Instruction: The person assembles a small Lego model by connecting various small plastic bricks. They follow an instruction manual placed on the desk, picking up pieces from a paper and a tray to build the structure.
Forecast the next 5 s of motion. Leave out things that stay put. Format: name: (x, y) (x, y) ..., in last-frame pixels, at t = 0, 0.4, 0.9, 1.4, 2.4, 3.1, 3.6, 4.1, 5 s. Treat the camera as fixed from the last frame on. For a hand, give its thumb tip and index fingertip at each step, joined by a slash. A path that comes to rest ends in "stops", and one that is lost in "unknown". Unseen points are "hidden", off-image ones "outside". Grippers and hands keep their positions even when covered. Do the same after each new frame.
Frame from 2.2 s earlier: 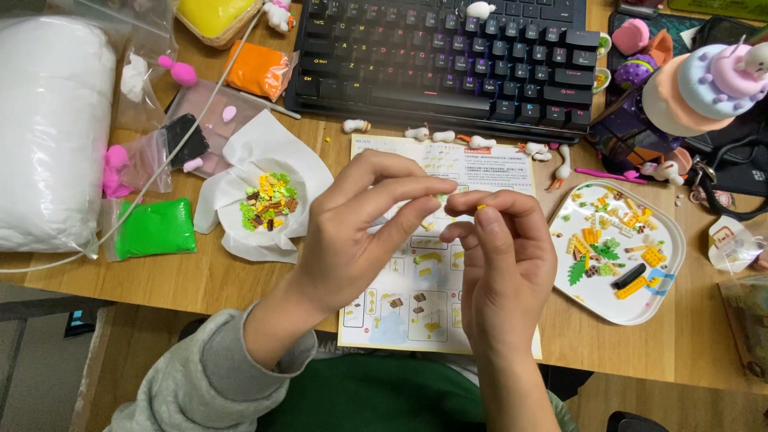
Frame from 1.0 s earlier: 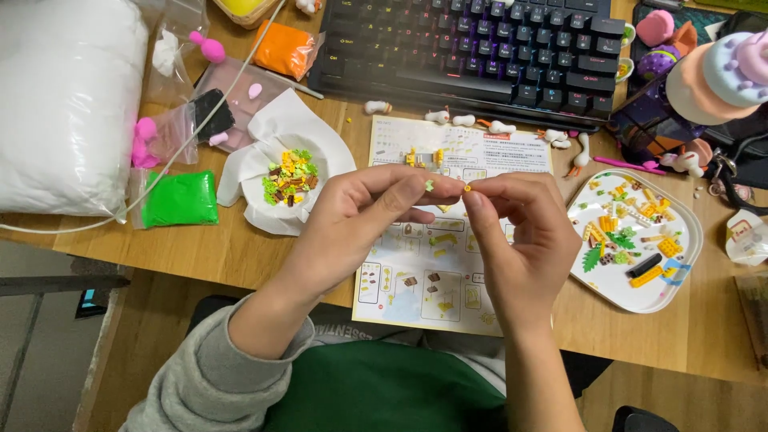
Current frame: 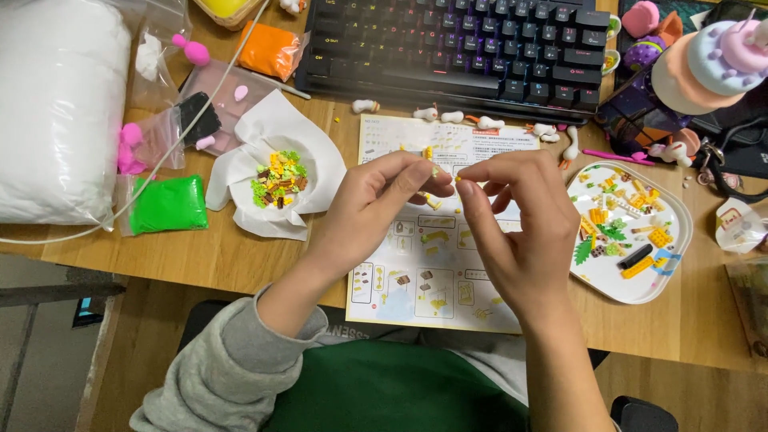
tiny yellow brick: (458, 179) (451, 179) (452, 181) (448, 194) (441, 201) (445, 211) (448, 215) (441, 207) (430, 192)
tiny pale green brick: (434, 172) (446, 176) (449, 179) hidden hidden hidden hidden hidden (426, 193)
left hand: (425, 165)/(448, 180) (438, 169)/(449, 195) (442, 178)/(453, 194) (438, 197)/(447, 201) (432, 203)/(438, 205) (439, 214)/(446, 212) (442, 218)/(447, 219) (432, 206)/(438, 212) (419, 182)/(428, 207)
right hand: (468, 179)/(468, 179) (458, 180)/(460, 179) (459, 182)/(467, 179) (453, 199)/(457, 200) (444, 208)/(449, 195) (448, 215)/(451, 208) (450, 220)/(452, 213) (444, 212)/(448, 204) (435, 197)/(440, 196)

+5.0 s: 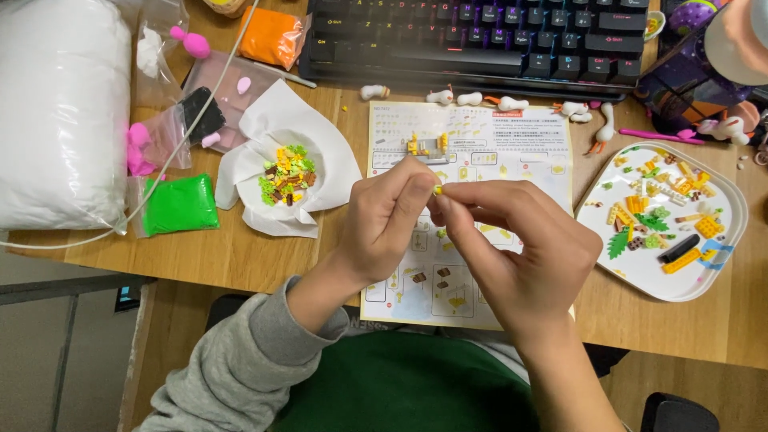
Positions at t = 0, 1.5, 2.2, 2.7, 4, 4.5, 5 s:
tiny yellow brick: (438, 190) (440, 206) (440, 194) (443, 206) stops
tiny pale green brick: (434, 190) (436, 205) (438, 206) (439, 207) hidden hidden hidden
left hand: (426, 179)/(437, 204) (427, 192)/(431, 222) (427, 182)/(433, 215) (432, 195)/(437, 226) (436, 197)/(436, 222) stops
right hand: (443, 195)/(449, 195) (444, 213)/(449, 204) (450, 197)/(451, 193) (448, 212)/(449, 203) (452, 212)/(453, 190) stops

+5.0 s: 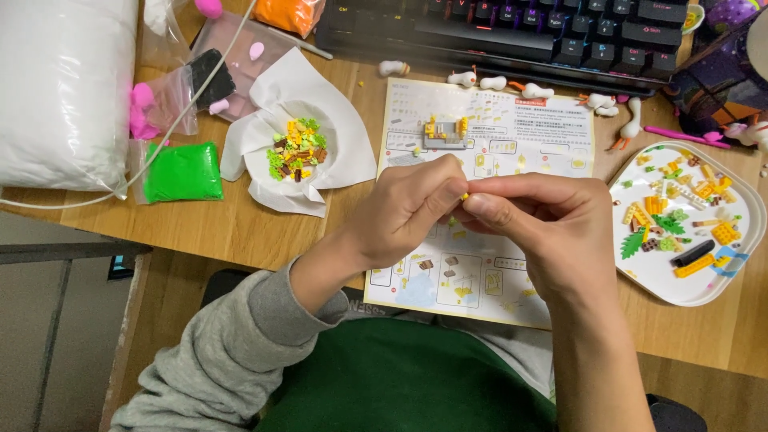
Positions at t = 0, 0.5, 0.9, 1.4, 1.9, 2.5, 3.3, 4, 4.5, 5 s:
tiny yellow brick: (466, 197) (461, 192) (462, 193) (466, 196) (464, 175) hidden hidden (483, 191) stops
tiny pale green brick: hidden hidden hidden (461, 195) (455, 173) (453, 165) (450, 154) (464, 191) hidden hidden
left hand: (457, 187)/(451, 210) (453, 180)/(451, 206) (453, 182)/(449, 208) (454, 181)/(449, 211) (447, 160)/(440, 197) (436, 123)/(449, 156) (442, 164)/(460, 152) (457, 195)/(475, 189) (640, 277)/(632, 259) (512, 185)/(514, 165)
right hand: (472, 202)/(471, 185) (465, 199)/(468, 180) (467, 199)/(468, 183) (471, 201)/(470, 187) (466, 179)/(468, 167) (499, 133)/(481, 128) (466, 255)/(470, 243) (564, 240)/(581, 244) outside/(757, 256) (759, 285)/(708, 296)

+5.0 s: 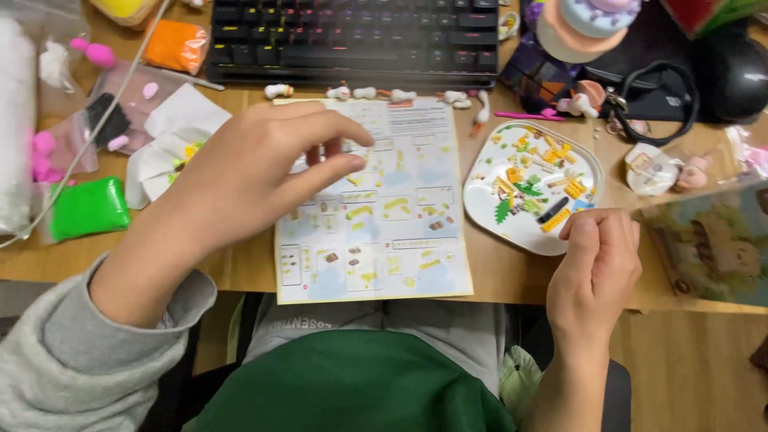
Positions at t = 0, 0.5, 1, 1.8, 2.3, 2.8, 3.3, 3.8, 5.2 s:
grey plate model with yellow bricks: (327, 139) (327, 139) (327, 139) (327, 139) (327, 139) (327, 139) (327, 139) (327, 139) (282, 212)
left hand: (358, 162)/(365, 148) (275, 214)/(276, 208) (264, 213)/(275, 202) (290, 242)/(275, 212) (292, 243)/(278, 213) (291, 243)/(275, 220) (293, 245)/(268, 219) (291, 248)/(266, 206) (287, 244)/(250, 189)
right hand: (594, 221)/(566, 241) (390, 203)/(373, 196) (369, 214)/(361, 204) (363, 221)/(360, 204) (360, 220)/(359, 201) (362, 221)/(359, 202) (376, 212)/(375, 211) (404, 192)/(394, 207) (308, 231)/(300, 201)

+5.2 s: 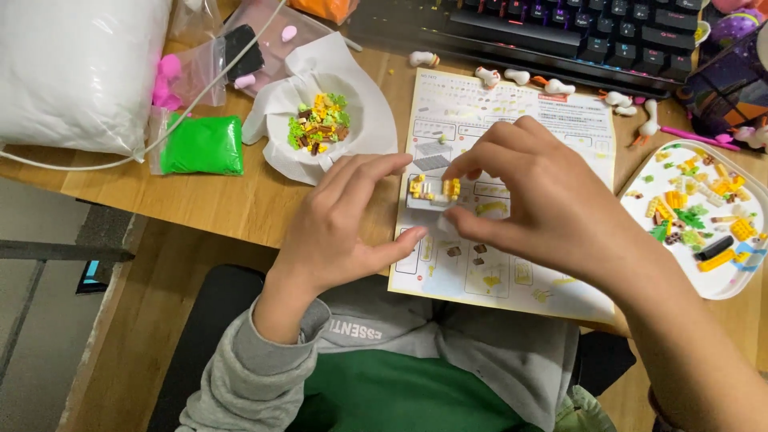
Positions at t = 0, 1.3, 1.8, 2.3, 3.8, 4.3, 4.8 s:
grey plate model with yellow bricks: (433, 192) (416, 203) (419, 189) (438, 176) (432, 191) (431, 209) (420, 213)
tiny green and yellow brick piece: (443, 138) (467, 168) (472, 193) (470, 186) (449, 196) (478, 211) (491, 209)
left hand: (423, 228)/(407, 159) (415, 219)/(406, 188) (414, 215)/(406, 172) (438, 207)/(424, 163) (427, 214)/(414, 183) (435, 231)/(419, 196) (426, 221)/(424, 185)
right hand: (453, 219)/(449, 184) (470, 152)/(479, 157) (477, 180)/(494, 187) (478, 183)/(488, 180) (449, 196)/(462, 194) (484, 213)/(486, 206) (496, 214)/(496, 201)

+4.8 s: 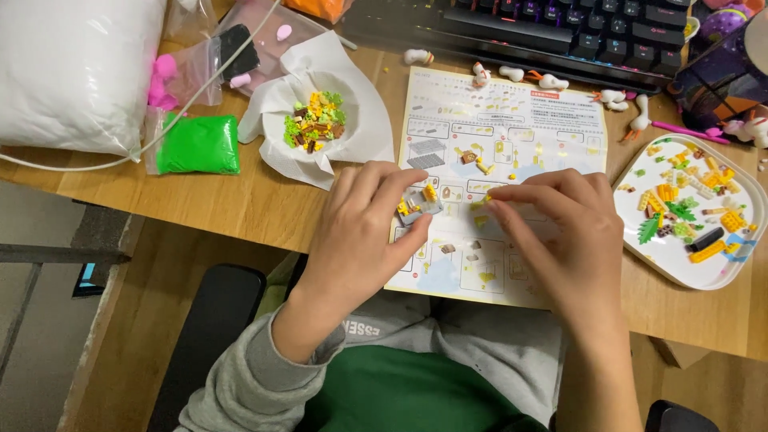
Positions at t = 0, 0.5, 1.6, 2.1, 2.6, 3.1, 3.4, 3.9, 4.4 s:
grey plate model with yellow bricks: (418, 205) (418, 202) (417, 202) (417, 201) (417, 201) (419, 202) (418, 200) (413, 189) (412, 164)
tiny green and yellow brick piece: (487, 199) (445, 201) (434, 203) (440, 202) (439, 203) (443, 203) (441, 203) (432, 195) (429, 171)
left hand: (423, 213)/(420, 177) (425, 209)/(431, 181) (425, 210)/(428, 182) (424, 209)/(428, 181) (427, 209)/(429, 182) (425, 207)/(429, 181) (423, 208)/(425, 174) (417, 202)/(422, 166) (413, 181)/(417, 145)
right hand: (492, 204)/(492, 192) (455, 204)/(451, 197) (449, 203)/(443, 202) (452, 203)/(451, 203) (453, 205)/(449, 206) (490, 211)/(482, 190) (494, 234)/(493, 212) (495, 225)/(496, 215) (595, 179)/(610, 174)

